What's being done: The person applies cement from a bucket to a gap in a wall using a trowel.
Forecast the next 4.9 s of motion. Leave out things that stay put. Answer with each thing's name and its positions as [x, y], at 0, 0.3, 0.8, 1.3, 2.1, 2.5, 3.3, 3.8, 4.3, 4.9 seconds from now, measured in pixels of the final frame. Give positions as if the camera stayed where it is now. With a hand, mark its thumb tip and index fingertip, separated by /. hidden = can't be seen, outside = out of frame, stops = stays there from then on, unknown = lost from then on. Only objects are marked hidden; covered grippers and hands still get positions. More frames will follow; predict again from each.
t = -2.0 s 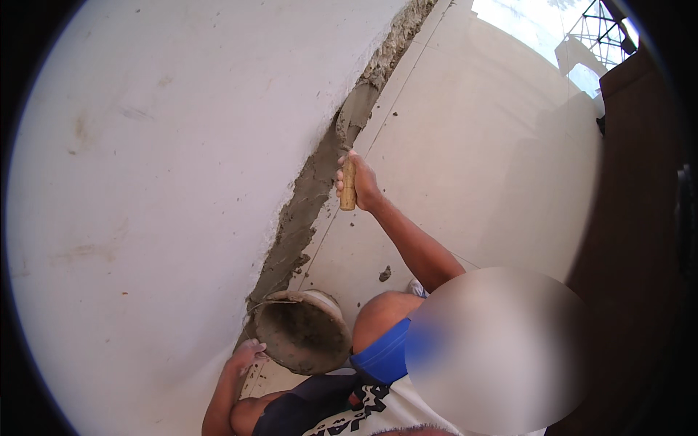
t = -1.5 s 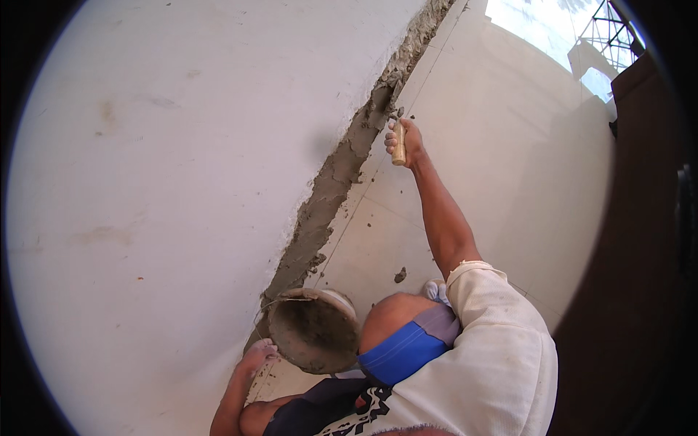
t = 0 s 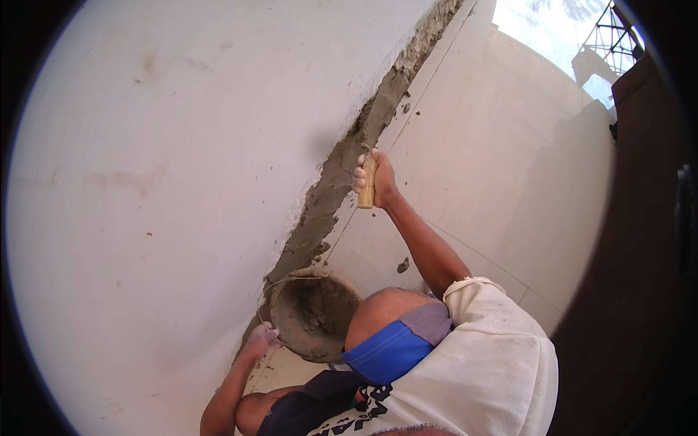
wooden-handled trowel: [365, 145] [368, 165] [417, 245] [448, 176] [411, 204] [416, 219] [418, 216] [446, 202] [406, 249] [469, 177]
cement bucket with wire handle: [315, 317] [330, 306] [361, 256] [394, 213] [387, 210] [390, 212] [381, 217] [383, 216] [380, 212] [373, 220]
left hand: [276, 330]/[275, 332] [285, 318]/[287, 314] [325, 258]/[321, 264] [356, 209]/[356, 220] [341, 205]/[341, 214] [344, 206]/[343, 217] [333, 211]/[334, 221] [334, 208]/[335, 219] [332, 210]/[333, 222] [326, 238]/[324, 252]
right hand: [374, 150]/[362, 162] [383, 167]/[371, 184] [435, 260]/[433, 256] [462, 196]/[462, 185] [434, 212]/[424, 203] [435, 232]/[428, 221] [434, 230]/[428, 215] [457, 230]/[460, 213] [418, 258]/[426, 259] [469, 196]/[467, 187]

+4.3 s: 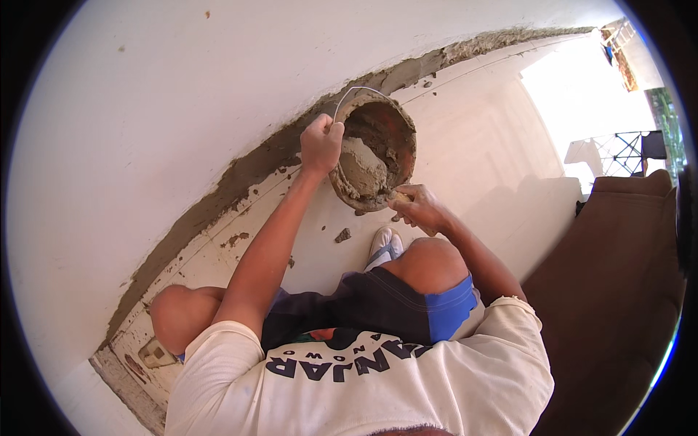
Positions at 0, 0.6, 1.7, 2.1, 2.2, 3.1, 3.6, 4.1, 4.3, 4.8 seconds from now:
wooden-handled trowel: [385, 192] [464, 159] [452, 94] [447, 76] [435, 69] [459, 70] [455, 66] [436, 84] stops
cement bucket with wire handle: [372, 150] [363, 153] [351, 173] stops
left hand: [338, 124]/[332, 136] [318, 147]/[310, 159] [270, 202]/[264, 201] [199, 109]/[194, 87] [199, 115]/[187, 91] [199, 113]/[186, 91] [195, 118]/[178, 97] [197, 111]/[185, 93] stops
right hand: [394, 204]/[398, 209] [458, 174]/[457, 167] [438, 94]/[436, 97] [434, 79]/[433, 81] [425, 78]/[427, 79] [454, 73]/[453, 75] [442, 68]/[444, 71] [428, 91]/[428, 92] [424, 89]/[424, 90] [424, 96]/[422, 90]

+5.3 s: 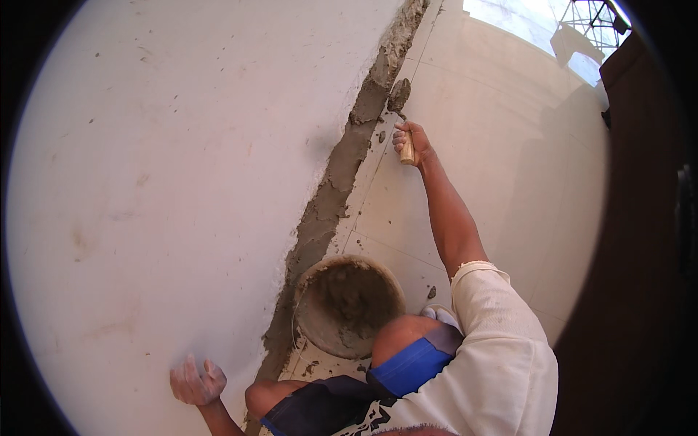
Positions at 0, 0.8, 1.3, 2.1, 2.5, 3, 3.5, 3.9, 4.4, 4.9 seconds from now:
wooden-handled trowel: [402, 118] [377, 125] [384, 144] [374, 160] [373, 144] [386, 129] [358, 182] [374, 160] [351, 173] [357, 152]
right hand: [400, 124]/[398, 125] [369, 143]/[369, 141] [382, 163]/[378, 159] [377, 180]/[370, 176] [367, 153]/[368, 155] [382, 136]/[383, 138] [355, 197]/[357, 197] [375, 172]/[377, 174] [346, 190]/[346, 188] [349, 162]/[350, 163]

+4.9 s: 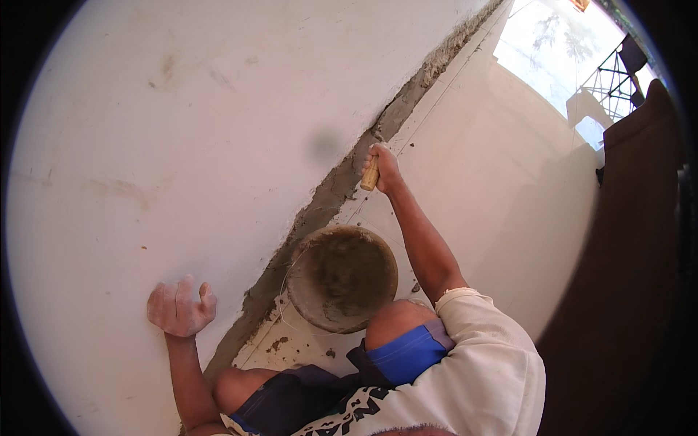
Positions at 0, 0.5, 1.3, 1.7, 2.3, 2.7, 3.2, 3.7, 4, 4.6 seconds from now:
wooden-handled trowel: [381, 142] [373, 196] [405, 148] [405, 153] [416, 268] [383, 247] [406, 262] [405, 286] [402, 301] [406, 301]
cement bucket with wire handle: [341, 279] [341, 279] [342, 278] [344, 278] [354, 271] [359, 273] [368, 277] [366, 278] [374, 276] [386, 280]
left hand: [195, 284]/[186, 277] [291, 297]/[273, 280] [297, 286]/[292, 284] [296, 284]/[290, 289] [307, 257]/[301, 266] [328, 244]/[318, 251] [347, 247]/[337, 249] [347, 246]/[336, 245] [356, 242]/[346, 242] [372, 249]/[360, 245]
right hand: [371, 149]/[371, 150] [385, 224]/[381, 216] [396, 158]/[400, 161] [398, 165]/[401, 167] [424, 278]/[421, 262] [396, 262]/[399, 258] [415, 274]/[418, 265] [415, 300]/[412, 284] [412, 315]/[415, 298] [416, 317]/[424, 303]

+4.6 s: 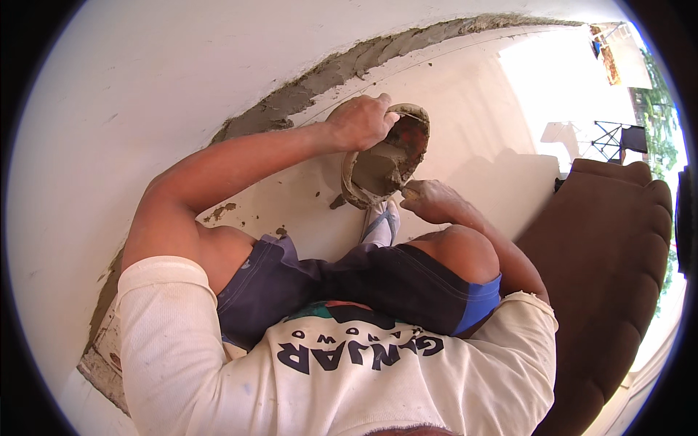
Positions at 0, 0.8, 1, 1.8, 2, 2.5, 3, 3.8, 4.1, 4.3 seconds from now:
wooden-handled trowel: [396, 184] [380, 176] [396, 159] [372, 183] [385, 173] [417, 157] [378, 181] [477, 130] [500, 116] [519, 119]
cement bucket with wire handle: [385, 156] [371, 147] [370, 152] [368, 152] [367, 145] [366, 144] [369, 143] [376, 137] [424, 126] [447, 112]
left hand: [395, 115]/[378, 109] [371, 107]/[354, 105] [374, 109]/[359, 107] [373, 108]/[359, 106] [366, 101]/[353, 100] [364, 99]/[351, 98] [371, 94]/[359, 93] [374, 93]/[356, 98] [422, 89]/[405, 89] [431, 76]/[421, 78]
right hand: [406, 202]/[411, 193] [386, 191]/[386, 175] [402, 178]/[404, 161] [380, 196]/[383, 185] [392, 187]/[395, 165] [423, 186]/[426, 174] [384, 196]/[384, 191] [487, 158]/[475, 145] [498, 129]/[494, 119] [512, 120]/[512, 118]

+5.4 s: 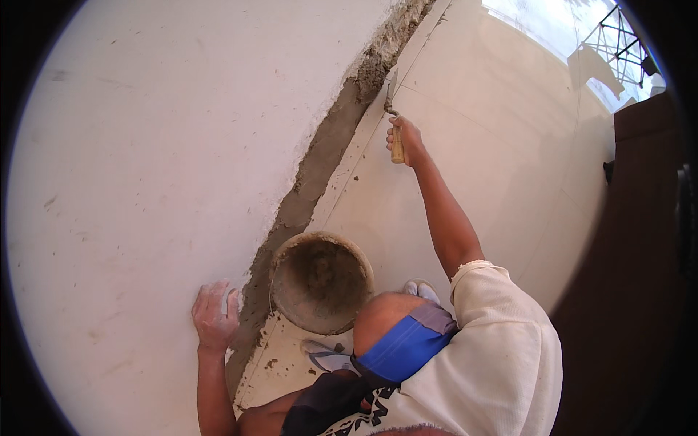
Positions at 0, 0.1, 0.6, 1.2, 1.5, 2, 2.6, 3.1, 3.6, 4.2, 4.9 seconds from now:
wooden-handled trowel: [392, 111] [390, 107] [374, 107] [370, 115] [350, 127] [368, 117] [375, 129] [389, 102] [349, 138] [372, 120] [373, 112]
left hand: [232, 294]/[223, 282] [209, 283]/[201, 275] [216, 293]/[194, 278] [207, 285]/[196, 275] [210, 284]/[200, 274] [207, 284]/[196, 275] [210, 286]/[199, 277] [207, 287]/[199, 279] [206, 286]/[196, 278] [212, 293]/[198, 283] [206, 287]/[197, 279]
right hand: [394, 120]/[392, 123] [391, 117]/[390, 120] [367, 123]/[371, 122] [366, 136]/[367, 131] [340, 146]/[345, 144] [364, 134]/[367, 133] [376, 149]/[383, 144] [387, 117]/[390, 116] [344, 158]/[346, 155] [364, 134]/[368, 135] [372, 131]/[371, 128]

